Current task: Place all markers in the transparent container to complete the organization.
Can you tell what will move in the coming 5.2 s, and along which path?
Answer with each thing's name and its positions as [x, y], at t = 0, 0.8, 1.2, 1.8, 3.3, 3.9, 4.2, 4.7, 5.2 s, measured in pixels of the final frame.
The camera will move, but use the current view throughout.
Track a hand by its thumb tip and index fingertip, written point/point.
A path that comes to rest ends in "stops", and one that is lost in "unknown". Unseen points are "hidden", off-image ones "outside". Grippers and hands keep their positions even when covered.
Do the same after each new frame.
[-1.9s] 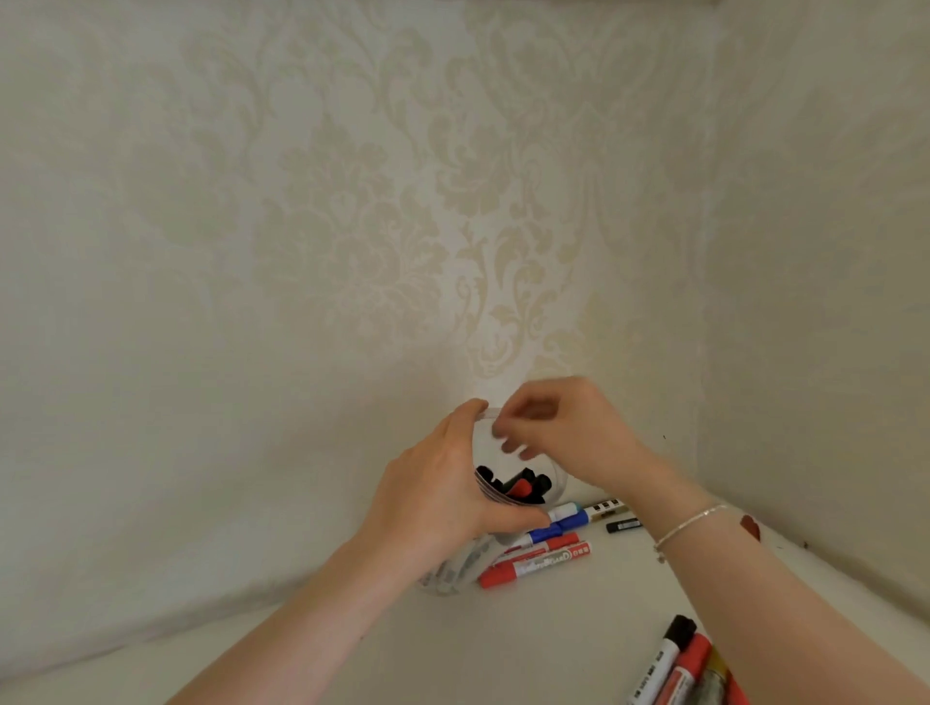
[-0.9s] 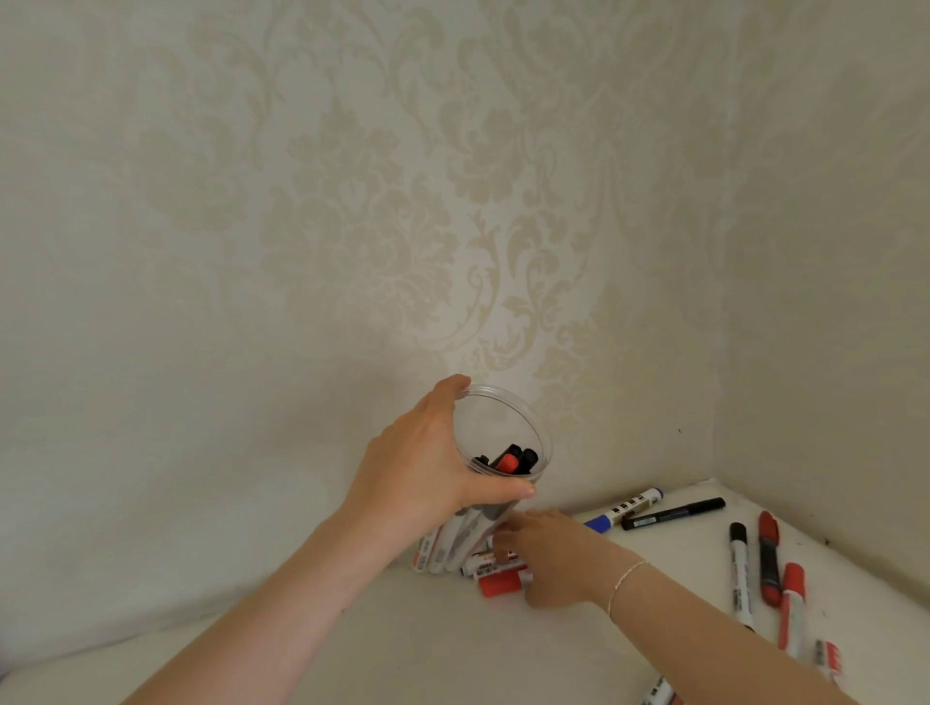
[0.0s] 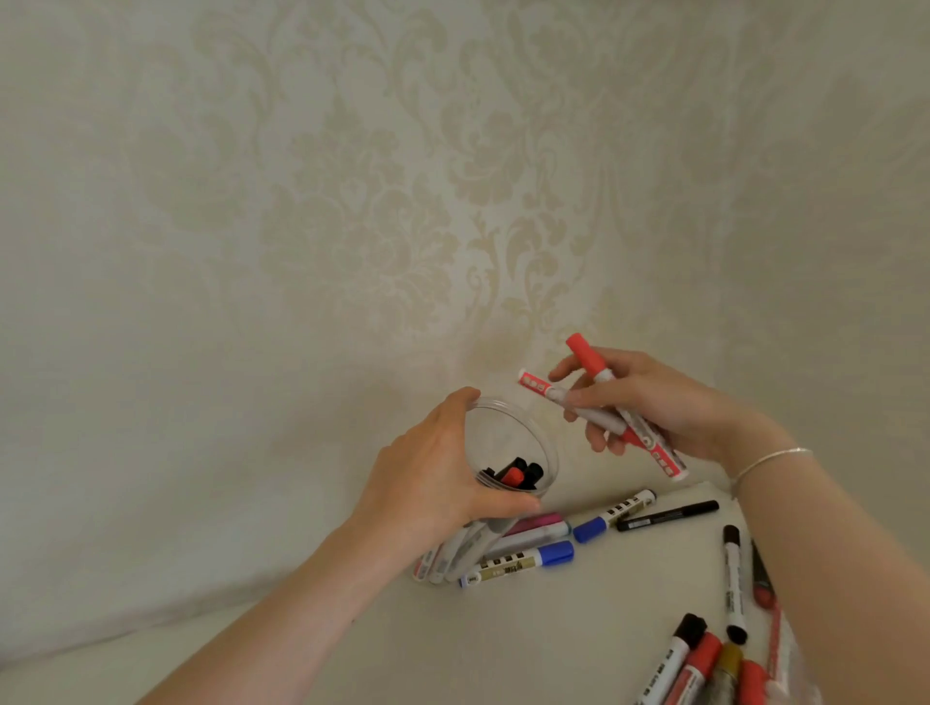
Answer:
transparent plastic container: [482, 490] [498, 498] [490, 495] [478, 487] [489, 504] [505, 547] [514, 548] [502, 536] [445, 514]
red-capped white marker: [628, 408] [530, 367] [531, 375] [460, 470] [480, 488] [507, 574] [513, 583] [507, 565] [421, 503]
red-capped white marker: [584, 410] [509, 480] [505, 477] [483, 461] [507, 486] [545, 627] [553, 646] hidden hidden
blue-capped white marker: [516, 564] [516, 564] [516, 564] [516, 564] [616, 665] [619, 574] [652, 443] [492, 573] [420, 512]
left hand: [548, 504]/[488, 379] [565, 519]/[501, 387] [556, 508]/[490, 381] [536, 493]/[470, 372] [552, 521]/[489, 394] [569, 577]/[507, 428] [581, 583]/[513, 422] [575, 564]/[493, 405] [502, 533]/[439, 395]
right hand: [562, 401]/[551, 388] [512, 374]/[495, 378] [511, 352]/[526, 359] [562, 561]/[534, 524] [605, 653]/[578, 611] [596, 563]/[593, 541] [661, 395]/[692, 339] [586, 404]/[571, 390] [606, 530]/[584, 527]

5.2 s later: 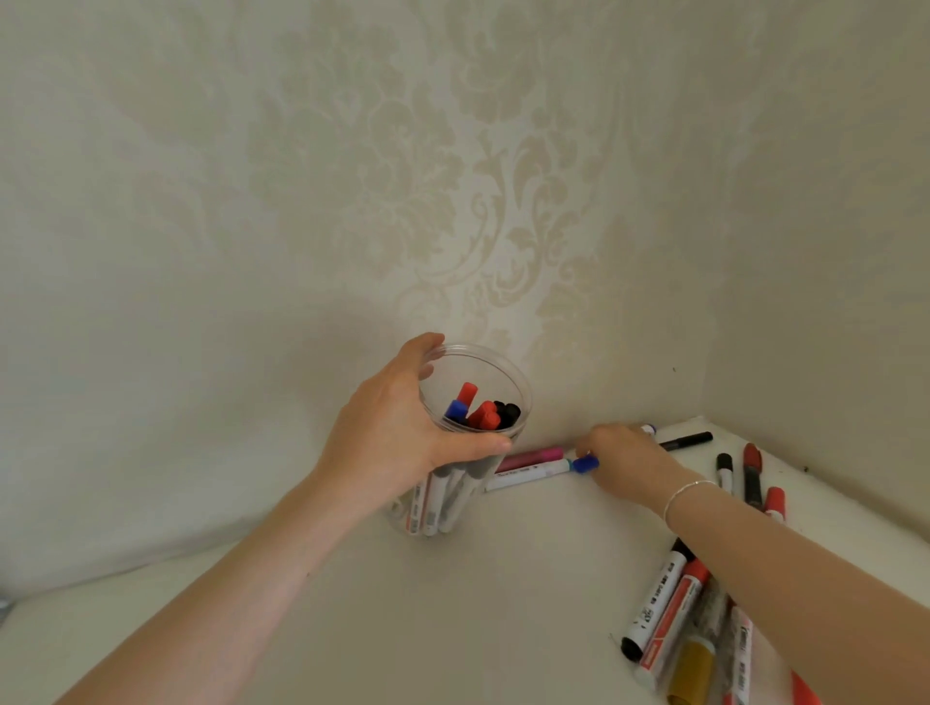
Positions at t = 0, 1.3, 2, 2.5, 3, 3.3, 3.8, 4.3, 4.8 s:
transparent plastic container: [459, 440] [447, 450] [481, 452] [489, 454] [490, 449] [496, 446] [501, 441] [500, 443] [497, 449]
red-capped white marker: [461, 406] [451, 412] [489, 413] [507, 408] [507, 409] [512, 410] stops
blue-capped white marker: [452, 422] [442, 428] [480, 425] [493, 426] [499, 420] [502, 419] stops
white marker with light blue ends: [529, 474] [546, 514] [603, 318] [526, 334] [489, 400] [491, 407] [502, 394] [503, 394] [474, 395]
blue-capped white marker: [610, 448] [610, 448] [610, 448] [610, 448] [610, 448] [610, 448] [603, 432] [608, 243] [511, 382]
left hand: [519, 454]/[448, 326] [479, 471]/[452, 351] [529, 469]/[488, 343] [551, 465]/[501, 340] [552, 458]/[505, 344] [549, 468]/[512, 346] [550, 459]/[518, 342] [558, 451]/[513, 340] [563, 459]/[518, 354]
right hand: [606, 460]/[584, 458] [510, 499]/[516, 498] [583, 307]/[566, 275] [507, 328]/[519, 249] [486, 370]/[482, 377] [616, 387]/[590, 373] [597, 443]/[586, 438] [572, 259]/[601, 167] [487, 365]/[495, 356]

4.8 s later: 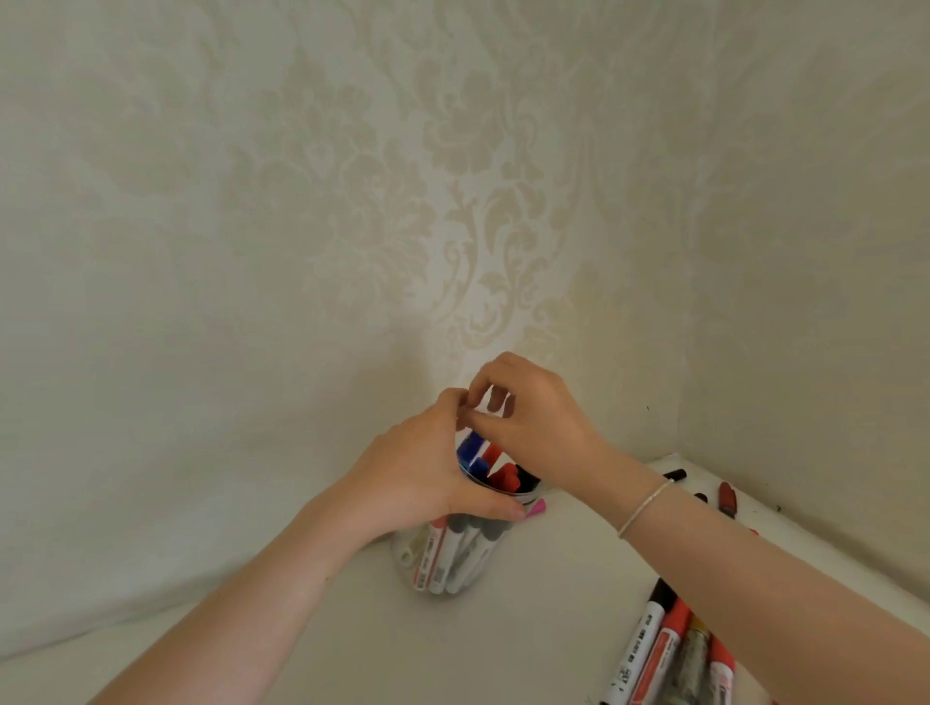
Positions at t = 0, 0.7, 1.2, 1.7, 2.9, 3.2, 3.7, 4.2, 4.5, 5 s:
transparent plastic container: [468, 501] [430, 486] [437, 496] [451, 490] [575, 465] [566, 464] [562, 466] [569, 467] stops
red-capped white marker: [490, 458] [441, 445] [451, 452] hidden [586, 428] [575, 425] [573, 425] hidden hidden hidden
blue-capped white marker: [478, 470] [430, 458] [439, 467] hidden [576, 441] [567, 437] [565, 439] [578, 441] [577, 441] [563, 440]
white marker with light blue ends: [438, 461] [409, 462] [418, 468] [435, 463] [552, 450] [546, 446] [542, 442] [554, 450] [553, 453] hidden
blue-capped white marker: [468, 452] [393, 426] [405, 436] hidden [626, 400] [607, 403] [597, 408] [603, 409] [591, 411] [585, 419]
pink marker: [530, 509] [492, 518] [543, 337] [442, 428] [551, 440] [546, 437] [546, 439] [556, 444] [556, 446] [546, 448]
thin black marker: [670, 477] [670, 477] [670, 477] [670, 477] [647, 453] [638, 337] [610, 367] [589, 412] [631, 383] hidden
left hand: [534, 513]/[491, 400] [471, 496]/[429, 385] [483, 502]/[439, 393] [500, 496]/[457, 392] [618, 497]/[570, 379] [617, 484]/[557, 374] [615, 478]/[552, 373] [622, 496]/[573, 379] [618, 500]/[570, 380] [623, 510]/[575, 384]
right hand: [459, 412]/[466, 404] [491, 519]/[466, 508] [525, 349]/[539, 322] [438, 424]/[430, 399] [649, 453]/[632, 450] [624, 328]/[645, 301] [578, 351]/[619, 315] [571, 396]/[588, 382] [627, 341]/[644, 328] [594, 414]/[574, 415]

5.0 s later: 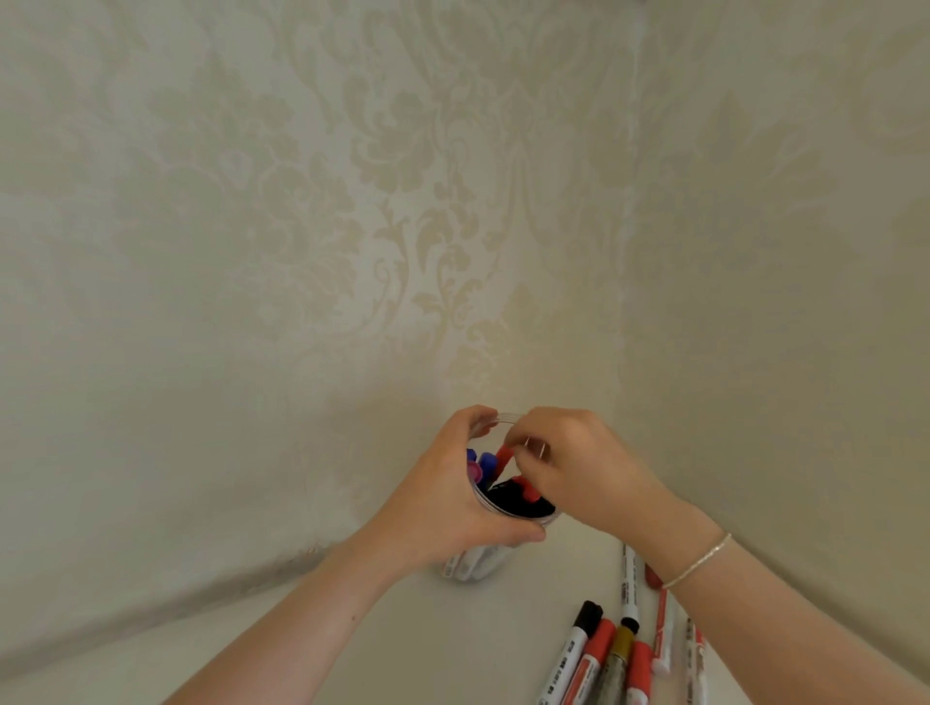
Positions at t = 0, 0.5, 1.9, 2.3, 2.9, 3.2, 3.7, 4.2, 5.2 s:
transparent plastic container: [496, 497] [482, 502] [512, 508] [573, 504] [585, 523] [586, 524] [580, 515] [581, 516] [758, 540]
blue-capped white marker: [487, 465] [461, 489] [494, 508] [548, 509] [559, 530] [559, 532] [557, 523] [559, 524] [720, 544]
white marker with light blue ends: hidden hidden [475, 519] [535, 522] [545, 544] [545, 546] [542, 536] [544, 537] [699, 560]
blue-capped white marker: [469, 458] [446, 465] [485, 485] [539, 485] [549, 504] [549, 505] [547, 496] [550, 495] [708, 509]
pink marker: [474, 472] [444, 480] [474, 498] [530, 500] [539, 519] [539, 520] [538, 512] [541, 510] [693, 527]
red-capped white marker: [663, 628] [663, 628] [663, 628] [663, 628] [663, 628] [668, 634] [722, 465] [636, 495] [813, 555]
red-capped white marker: [695, 672] [695, 672] [695, 672] [695, 672] [695, 672] [695, 672] [695, 672] [695, 672] outside
left hand: [542, 537]/[502, 408] [522, 556]/[484, 419] [545, 579]/[514, 430] [600, 584]/[566, 436] [611, 605]/[568, 449] [610, 607]/[568, 451] [602, 595]/[563, 442] [606, 591]/[568, 440] [802, 657]/[737, 443]
right hand: [519, 438]/[501, 439] [498, 460]/[454, 445] [534, 427]/[514, 416] [678, 534]/[687, 518] [643, 594]/[678, 562] [646, 584]/[663, 579] [716, 426]/[795, 365] [617, 460]/[653, 420] [818, 614]/[824, 572]

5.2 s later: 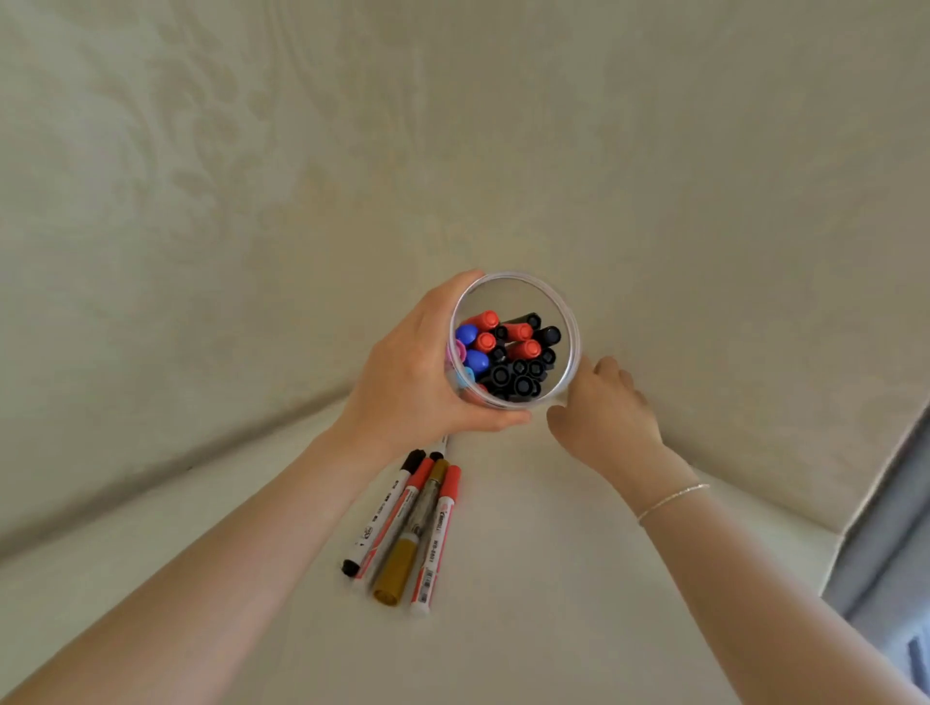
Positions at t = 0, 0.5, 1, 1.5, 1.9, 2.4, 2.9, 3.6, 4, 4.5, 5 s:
transparent plastic container: [503, 350] [563, 373] [413, 347] [373, 353] [357, 362] [345, 374] [338, 360] [337, 356] [333, 356] [334, 363] [340, 360]
blue-capped white marker: [477, 360] [537, 382] [392, 360] [359, 362] [341, 370] [323, 383] [318, 370] [319, 368] [313, 367] [318, 371] [322, 369]
white marker with light blue ends: [462, 376] [523, 396] [380, 374] [347, 379] [330, 384] [312, 398] [306, 383] [308, 382] [301, 382] [306, 386] [312, 386]
blue-capped white marker: [466, 334] [527, 355] [378, 339] [346, 340] [330, 352] [312, 362] [305, 351] [306, 349] [300, 348] [305, 351] [309, 352]
pink marker: [456, 352] [517, 372] hidden hidden hidden [305, 378] [298, 365] [300, 362] [294, 362] stops
red-capped white marker: [481, 323] [552, 344] [393, 324] [355, 326] [330, 331] [317, 344] [308, 333] [302, 330] hidden hidden hidden
red-capped white marker: [600, 480] [658, 473] [549, 251] [374, 302] [361, 319] [346, 337] [337, 328] stops
dark red and black marker: [460, 397] [460, 397] [460, 397] [460, 397] [460, 397] [475, 396] [440, 293] [332, 305] [316, 326] hidden hidden
left hand: [531, 426]/[488, 276] [590, 450]/[553, 296] [452, 406]/[389, 282] [418, 406]/[351, 285] [401, 408]/[337, 298] [377, 428]/[334, 311] [375, 411]/[325, 298] [378, 406]/[325, 292] [372, 408]/[315, 294] [376, 406]/[319, 296] [385, 406]/[320, 297]
right hand: [569, 407]/[577, 378] [659, 471]/[650, 443] [574, 223]/[574, 246] [382, 296]/[397, 270] [389, 340]/[353, 328] [472, 395]/[483, 380] [418, 303]/[458, 235] [348, 288]/[346, 261] [409, 279]/[385, 269] [333, 339]/[318, 357] [385, 332]/[381, 336]

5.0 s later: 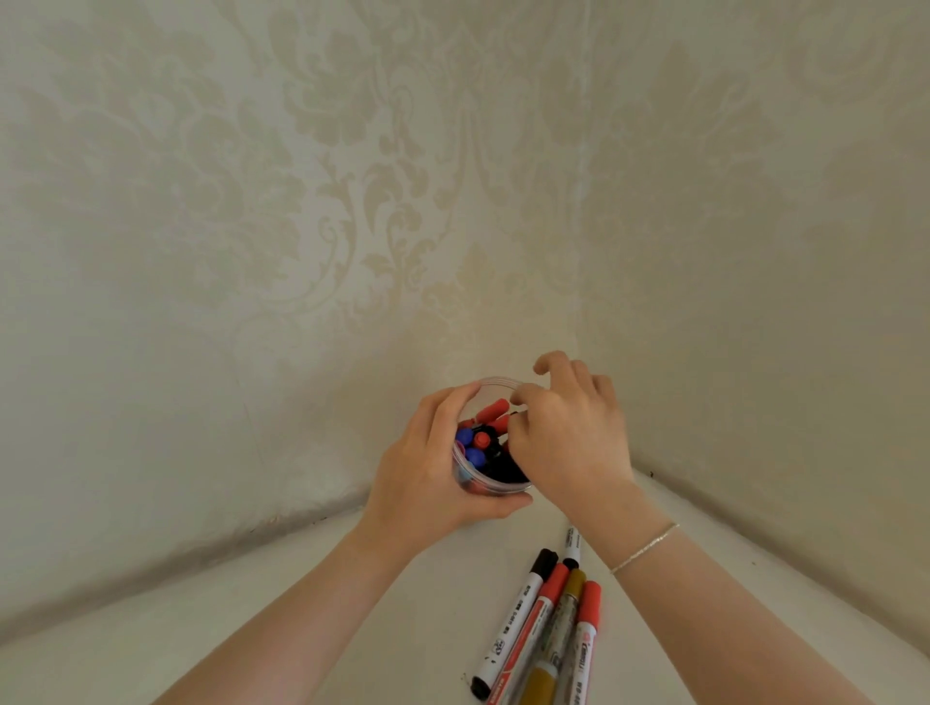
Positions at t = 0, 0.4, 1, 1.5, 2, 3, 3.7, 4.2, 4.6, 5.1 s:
transparent plastic container: [493, 449] [483, 448] [487, 453] [480, 445] [484, 442] [597, 441] [699, 478] [608, 446] [512, 450] [446, 447]
blue-capped white marker: [474, 456] [465, 459] [468, 463] [461, 457] [467, 453] [578, 446] [668, 487] [584, 457] [491, 459] [431, 449]
white marker with light blue ends: [462, 472] [454, 474] [457, 477] [451, 472] [459, 468] [566, 460] [653, 501] [572, 471] [481, 475] [419, 463]
blue-capped white marker: [464, 436] [454, 438] [456, 442] [449, 437] [455, 433] [567, 423] [656, 461] [570, 431] [478, 437] [419, 434]
red-capped white marker: [491, 413] [487, 423] [491, 425] [481, 419] [483, 416] [598, 401] [695, 441] [606, 410] [507, 417] [444, 413]
black-capped white marker: [573, 544] [573, 544] [571, 522] [595, 338] [523, 360] [637, 418] [715, 457] [625, 422] [524, 427] [459, 419]
red-capped white marker: [583, 654] [583, 654] [583, 654] [583, 654] [583, 654] [583, 654] outside [842, 358] [558, 374] [479, 401]
left hand: [533, 506]/[480, 382] [524, 503]/[466, 382] [527, 512]/[473, 388] [522, 500]/[461, 383] [530, 490]/[465, 378] [649, 495]/[583, 370] [756, 554]/[677, 396] [670, 515]/[589, 373] [560, 503]/[492, 384] [492, 480]/[431, 391]
right hand: [535, 423]/[528, 424] [529, 415]/[484, 409] [561, 496]/[583, 467] [608, 322]/[644, 269] [521, 351]/[528, 292] [599, 402]/[606, 410] outside [915, 291]/outside [572, 338]/[589, 316] [469, 374]/[470, 376]

